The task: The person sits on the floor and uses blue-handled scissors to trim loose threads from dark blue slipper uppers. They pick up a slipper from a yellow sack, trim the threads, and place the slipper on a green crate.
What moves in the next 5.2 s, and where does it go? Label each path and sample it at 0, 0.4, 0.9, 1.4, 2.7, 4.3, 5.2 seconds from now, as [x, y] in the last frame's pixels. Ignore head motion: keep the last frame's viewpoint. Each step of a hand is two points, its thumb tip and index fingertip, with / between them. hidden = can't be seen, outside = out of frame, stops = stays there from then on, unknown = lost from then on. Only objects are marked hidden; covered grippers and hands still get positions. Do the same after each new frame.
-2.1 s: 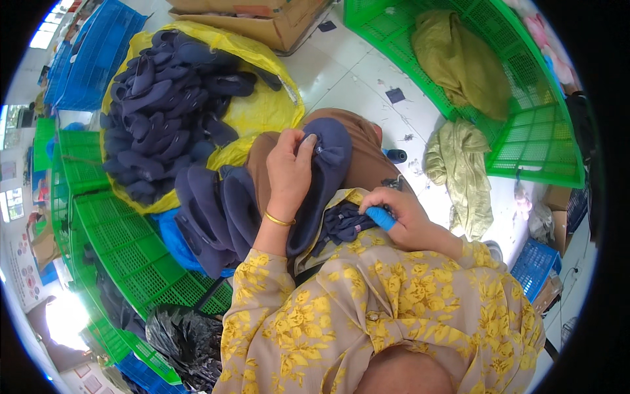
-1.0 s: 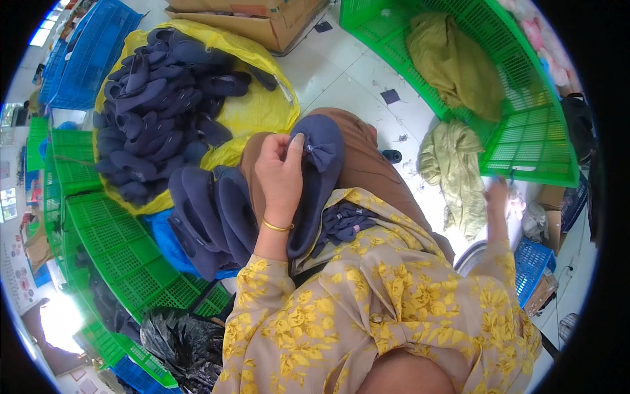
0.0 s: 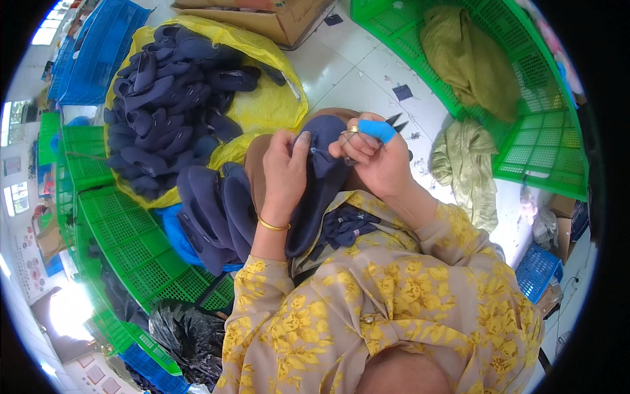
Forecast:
small black scissors: [384, 128] [396, 142] [387, 142] [408, 141] [368, 144] [368, 147] [368, 151]
left hand: [305, 137]/[298, 148] [301, 144]/[296, 154] [323, 124]/[310, 141] [304, 130]/[295, 136] [310, 155]/[311, 149] [314, 149]/[319, 154] [312, 155]/[318, 158]
right hand: [364, 123]/[379, 143] [372, 140]/[391, 158] [361, 144]/[383, 158] [388, 133]/[393, 152] [351, 172]/[342, 167] [344, 169]/[331, 158] [342, 173]/[341, 161]

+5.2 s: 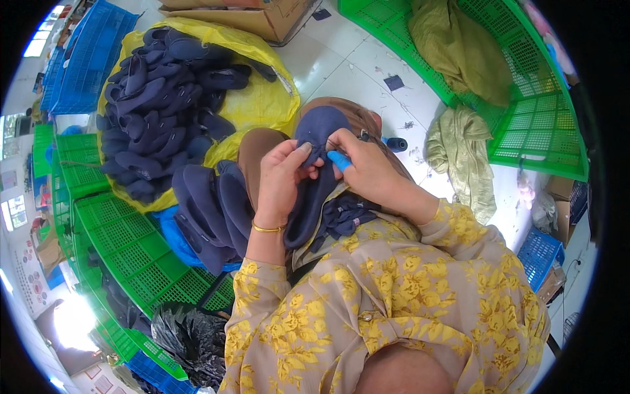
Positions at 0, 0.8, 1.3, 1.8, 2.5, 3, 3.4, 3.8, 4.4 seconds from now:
dark blue slipper with bow: [315, 179] [315, 179] [314, 183] [318, 174] [326, 167] [314, 173] [324, 175] [327, 173] [335, 159]
small black scissors: [362, 138] [354, 146] [348, 132] [361, 88] [355, 132] [352, 155] [364, 100] [371, 103] [367, 175]
left hand: [305, 145]/[312, 148] [305, 144]/[310, 149] [309, 148]/[315, 149] [310, 143]/[307, 139] [318, 131]/[316, 130] [309, 129]/[312, 132] [320, 140]/[315, 138] [319, 139]/[316, 136] [336, 161]/[329, 158]
right hand: [337, 161]/[335, 150] [342, 166]/[332, 149] [322, 149]/[316, 134] [332, 104]/[328, 89] [577, 166]/[579, 164] [337, 158]/[339, 149] [333, 107]/[348, 120] [342, 110]/[358, 128] [350, 212]/[346, 204]

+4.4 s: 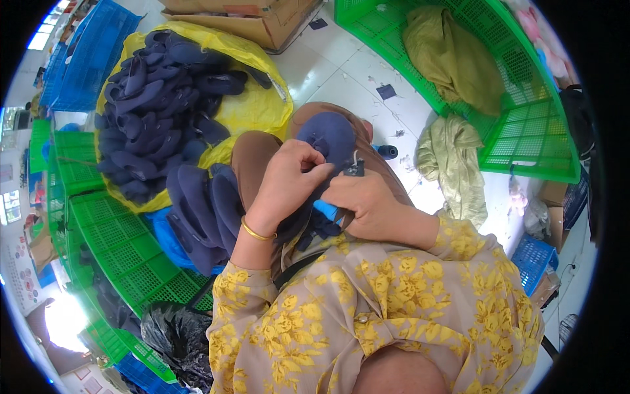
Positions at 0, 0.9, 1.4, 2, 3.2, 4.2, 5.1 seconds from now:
dark blue slipper with bow: [323, 163] [306, 181] [312, 170] [317, 166] [325, 162] [319, 171] [323, 161]
small black scissors: [352, 177] [336, 154] [459, 139] [372, 153] [443, 184] [350, 139] [461, 133]
left hand: [324, 164]/[318, 161] [308, 164]/[310, 160] [301, 155]/[303, 153] [299, 150]/[303, 148] [326, 145]/[315, 158] [318, 157]/[322, 154] [305, 143]/[307, 144]
right hand: [336, 212]/[332, 204] [327, 157]/[317, 149] [462, 125]/[462, 128] [360, 156]/[362, 152] [419, 189]/[422, 191] [354, 148]/[333, 143] [465, 118]/[462, 117]

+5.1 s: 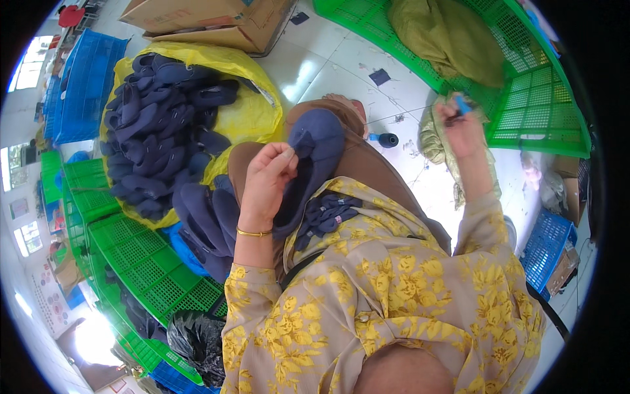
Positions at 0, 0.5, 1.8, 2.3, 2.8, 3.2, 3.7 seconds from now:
dark blue slipper with bow: [308, 167] [312, 166] [312, 165] [311, 171] [298, 173] [297, 174] [194, 192]
small black scissors: [457, 114] [517, 117] [422, 120] [350, 130] [358, 119] [363, 127] [349, 129]
left hand: [288, 152]/[290, 153] [302, 153]/[300, 152] [301, 145]/[300, 145] [302, 146]/[301, 146] [280, 160]/[272, 149] [270, 189]/[264, 183] [180, 227]/[179, 223]
right hand: [459, 97]/[456, 96] [517, 107]/[518, 102] [409, 134]/[402, 118] [337, 160]/[333, 148] [328, 148]/[323, 128] [341, 149]/[334, 143] [334, 134]/[334, 133]

